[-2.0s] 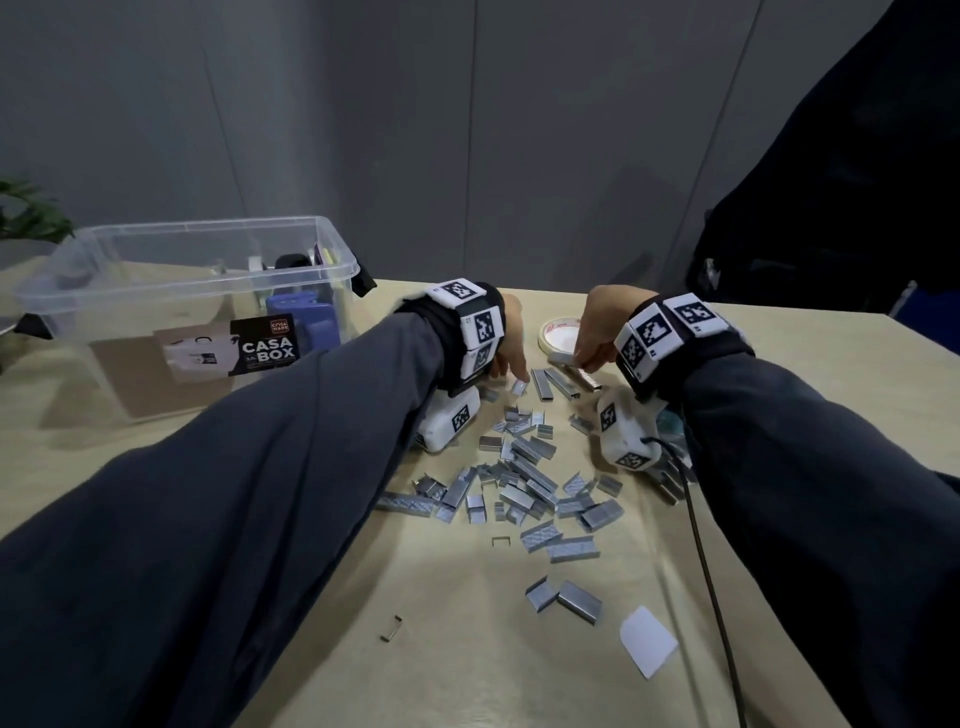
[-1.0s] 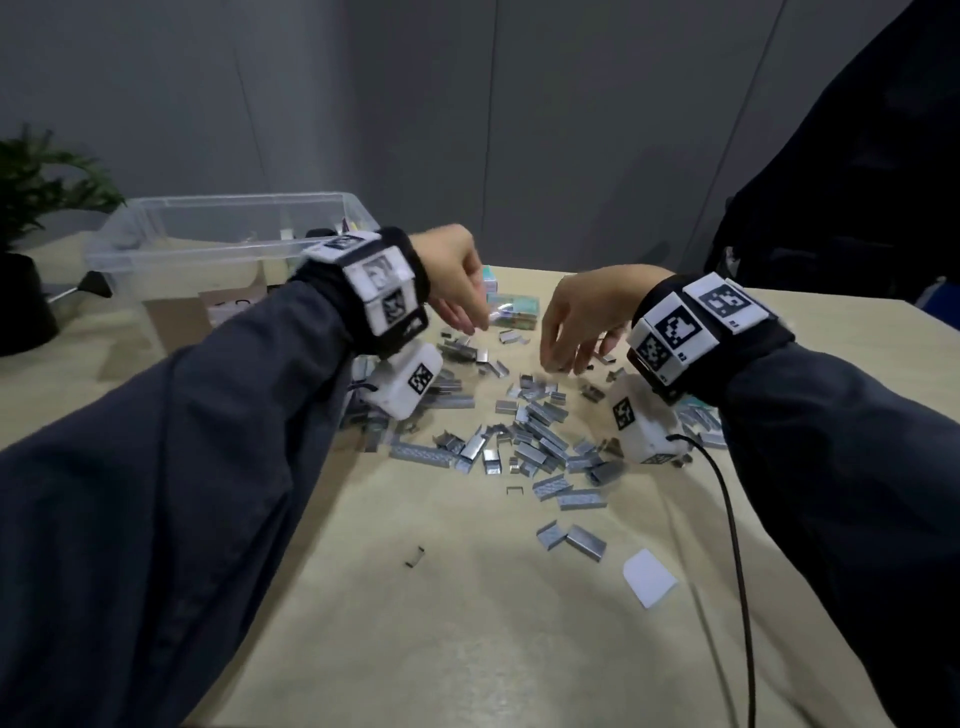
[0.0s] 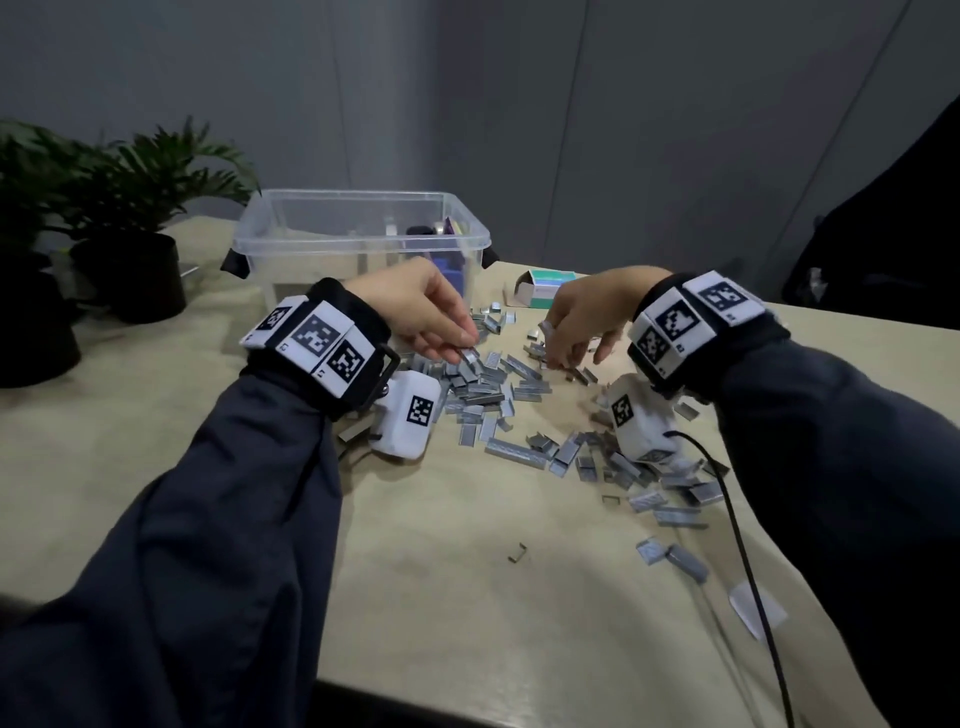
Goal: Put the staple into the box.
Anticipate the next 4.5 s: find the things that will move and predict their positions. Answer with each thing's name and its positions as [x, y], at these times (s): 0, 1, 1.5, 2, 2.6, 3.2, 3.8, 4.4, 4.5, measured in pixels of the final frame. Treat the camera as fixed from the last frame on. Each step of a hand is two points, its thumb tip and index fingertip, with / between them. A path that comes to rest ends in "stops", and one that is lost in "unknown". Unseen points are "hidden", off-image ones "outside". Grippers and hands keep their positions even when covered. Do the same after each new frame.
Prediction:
silver staple strip: [537, 351] [530, 275] [553, 264] [527, 280] [532, 258] [534, 272] [512, 271] [635, 248] [645, 272]
silver staple strip: [470, 356] [504, 309] [527, 318] [509, 280] [508, 268] [523, 272] [512, 271] [635, 248] [645, 272]
left hand: [471, 343]/[471, 342] [500, 290]/[490, 323] [503, 315]/[505, 318] [498, 272]/[497, 280] [492, 272]/[493, 276] [504, 270]/[503, 275] [483, 270]/[490, 272] [585, 271]/[575, 277] [597, 311]/[596, 303]
right hand: [551, 346]/[562, 360] [520, 324]/[529, 320] [543, 284]/[544, 301] [539, 279]/[546, 278] [559, 245]/[551, 248] [537, 281]/[527, 262] [531, 282]/[524, 253] [671, 268]/[664, 270] [678, 288]/[680, 289]

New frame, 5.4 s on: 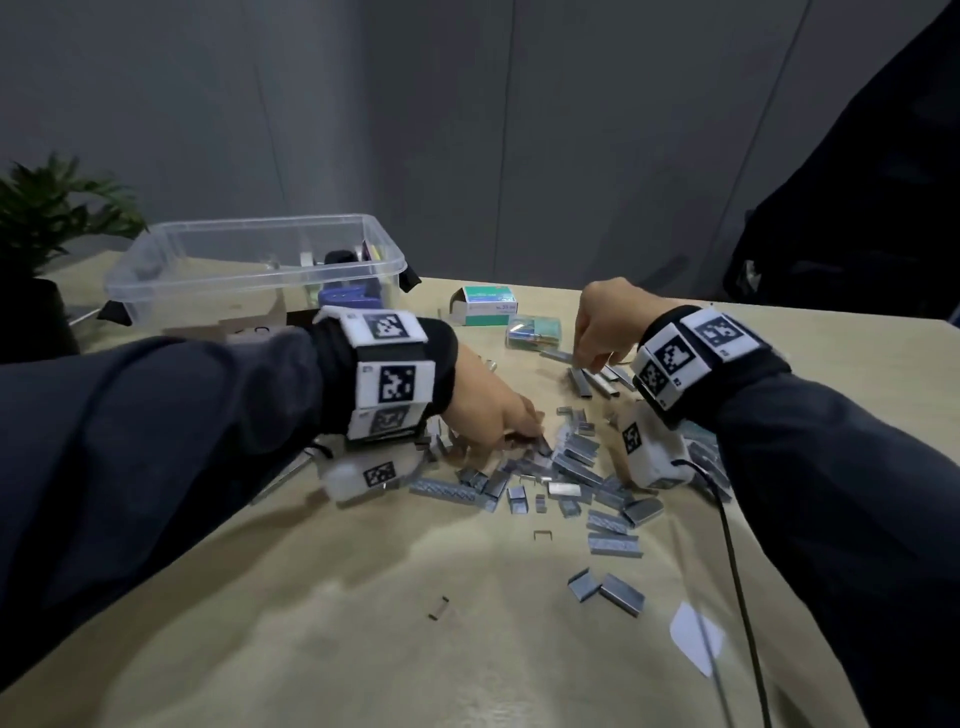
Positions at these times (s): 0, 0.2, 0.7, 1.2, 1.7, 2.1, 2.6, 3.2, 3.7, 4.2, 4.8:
silver staple strip: hidden hidden hidden hidden hidden hidden hidden hidden [399, 396] [401, 332] [399, 312]
silver staple strip: hidden hidden hidden hidden hidden hidden [412, 296] [317, 305] [349, 337] [373, 341] [399, 312]
left hand: [493, 430]/[535, 428] [469, 368]/[498, 384] [405, 319]/[421, 332] [411, 379]/[385, 367] [417, 359]/[426, 356] [432, 389]/[433, 376] [414, 303]/[404, 297] [319, 320]/[326, 311] [333, 343]/[336, 341] [353, 340]/[355, 332] [373, 313]/[369, 300]
right hand: [576, 364]/[585, 356] [553, 366]/[568, 348] [520, 363]/[520, 340] [492, 409]/[492, 396] [528, 371]/[537, 366] [523, 392]/[538, 387] [474, 407]/[466, 394] [390, 429]/[349, 415] [418, 399]/[413, 397] [418, 350]/[410, 340] [417, 328]/[409, 299]

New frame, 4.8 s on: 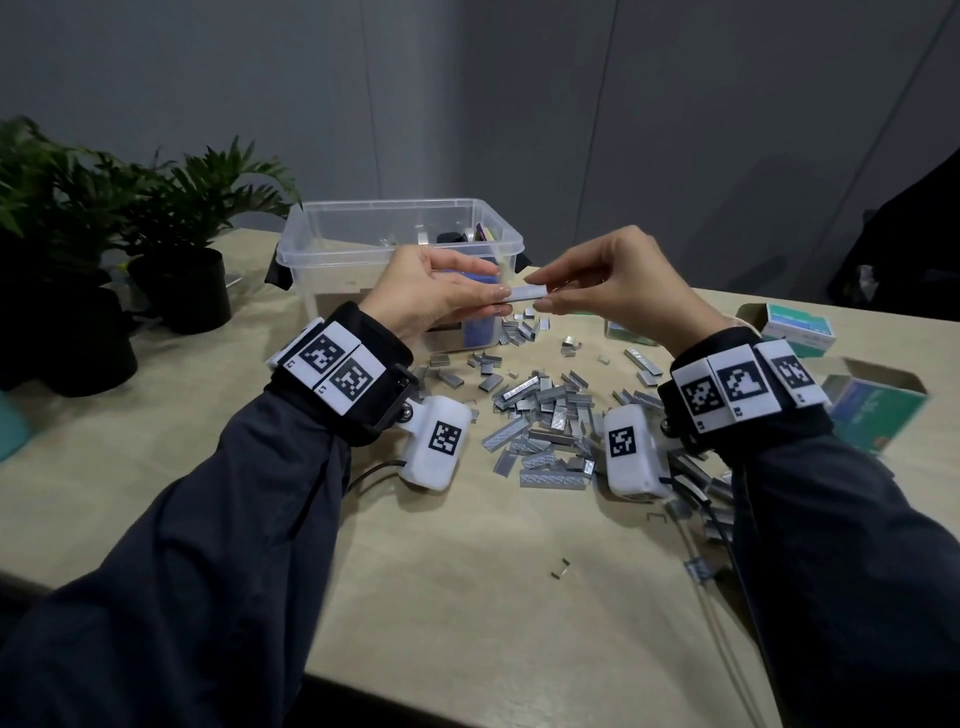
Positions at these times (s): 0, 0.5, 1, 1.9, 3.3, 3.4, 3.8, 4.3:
silver staple strip: [525, 293] [563, 282] [676, 301] [611, 341] [600, 353] hidden hidden hidden
silver staple strip: [525, 293] [563, 282] [676, 301] [611, 341] [600, 353] hidden hidden hidden
left hand: [503, 292]/[496, 280] [533, 278]/[535, 276] [630, 369]/[635, 349] [624, 443]/[576, 403] [549, 347]/[559, 356] [534, 351]/[552, 359] [465, 347]/[473, 352] [476, 368]/[464, 373]
right hand: [541, 309]/[534, 281] [597, 290]/[594, 276] [700, 312]/[700, 304] [642, 336]/[643, 317] [617, 367]/[625, 348] [598, 375]/[605, 355] [528, 370]/[512, 359] [549, 413]/[553, 401]

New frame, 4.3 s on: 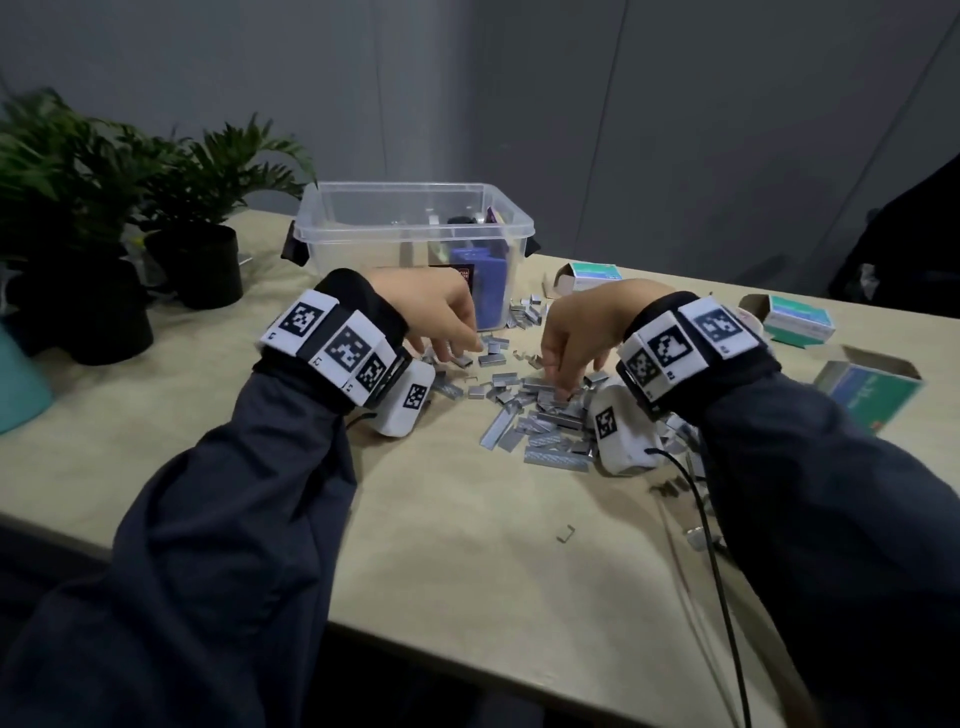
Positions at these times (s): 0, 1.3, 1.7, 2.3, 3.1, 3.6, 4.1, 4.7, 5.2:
silver staple strip: hidden [581, 299] [574, 287] [572, 267] [570, 282] [609, 340] hidden hidden hidden
silver staple strip: hidden [499, 361] [537, 304] [572, 267] [570, 282] [609, 340] hidden hidden hidden
left hand: [485, 347]/[473, 352] [514, 336]/[509, 333] [524, 286]/[523, 288] [551, 264]/[546, 262] [540, 279]/[532, 285] [553, 321]/[537, 328] [543, 318]/[530, 326] [460, 296]/[455, 305] [446, 393]/[451, 375]
right hand: [555, 393]/[559, 382] [589, 284]/[593, 292] [590, 283]/[588, 296] [584, 277]/[589, 274] [586, 294]/[594, 290] [629, 329]/[635, 321] [612, 360]/[628, 340] [580, 339]/[575, 336] [529, 396]/[529, 382]

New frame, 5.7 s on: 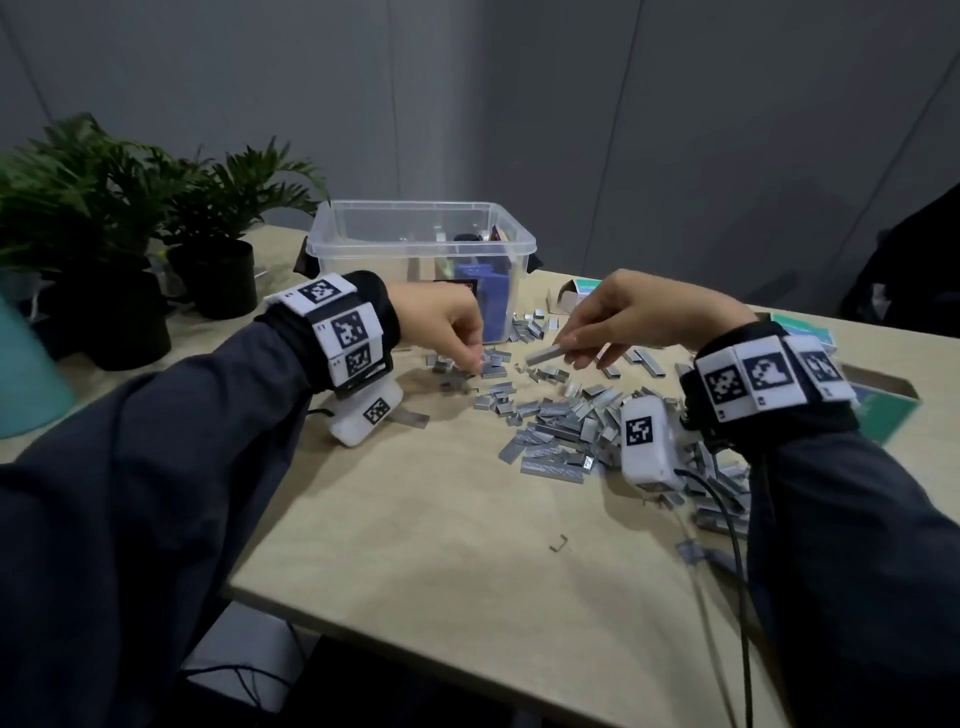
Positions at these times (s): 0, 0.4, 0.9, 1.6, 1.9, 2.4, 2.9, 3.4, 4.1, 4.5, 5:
silver staple strip: [545, 356] [566, 293] [540, 299] [537, 280] [538, 269] [572, 257] [577, 299] [582, 332] hidden hidden hidden
silver staple strip: hidden [519, 310] [536, 299] [538, 279] [538, 269] [572, 257] [577, 299] [581, 332] hidden hidden hidden
left hand: [480, 366]/[467, 364] [515, 318]/[516, 305] [527, 286]/[512, 272] [522, 271]/[513, 265] [514, 275]/[509, 267] [508, 252]/[502, 250] [492, 252]/[492, 243] [488, 250]/[489, 238] [500, 323]/[494, 329] [521, 432]/[509, 422] [533, 479]/[528, 461]
right hand: [564, 337]/[561, 351] [591, 285]/[583, 302] [563, 302]/[551, 300] [540, 289]/[543, 264] [556, 269]/[552, 252] [596, 260]/[591, 250] [607, 314]/[619, 299] [594, 328]/[602, 317] [585, 337]/[579, 339] [570, 478]/[577, 447] [574, 440]/[578, 420]

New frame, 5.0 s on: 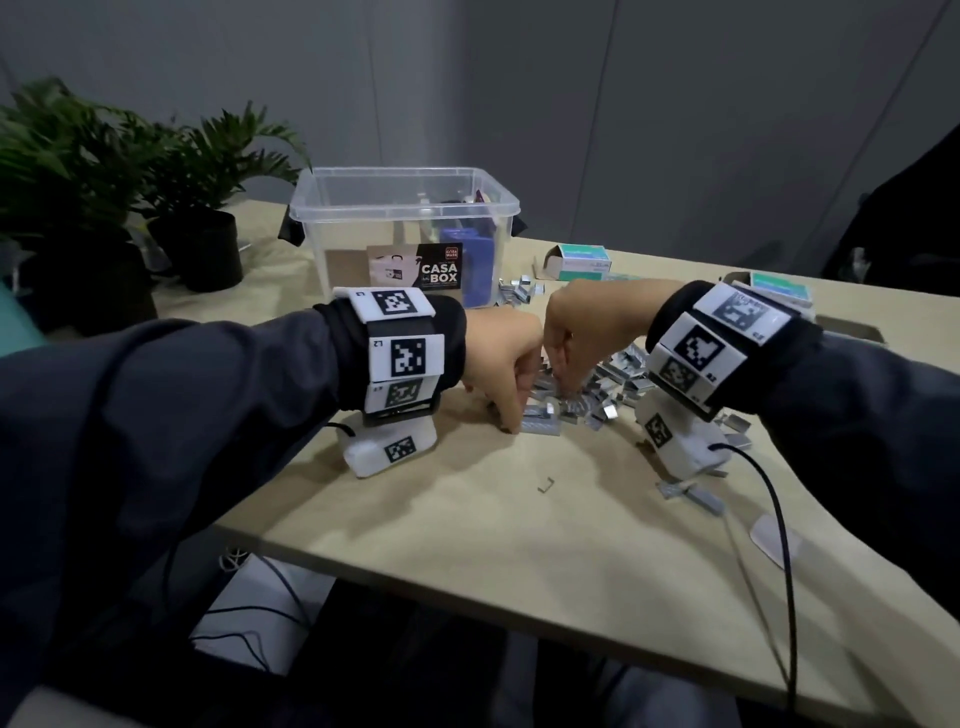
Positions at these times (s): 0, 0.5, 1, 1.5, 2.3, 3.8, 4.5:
long silver staple strip: [540, 428] [510, 424] [524, 422] [517, 364] [505, 308] [526, 268] [527, 264]
silver staple strip: hidden hidden hidden [569, 396] [564, 272] [529, 268] [527, 264]
left hand: [521, 430]/[516, 414] [496, 434]/[495, 409] [527, 426]/[506, 404] [507, 366]/[492, 364] [508, 287]/[505, 276] [516, 257]/[510, 272] [513, 242]/[513, 262]
right hand: [560, 395]/[564, 376] [568, 394]/[571, 381] [566, 354]/[589, 349] [586, 402]/[579, 384] [570, 296]/[577, 283] [531, 281]/[526, 258] [537, 281]/[533, 257]

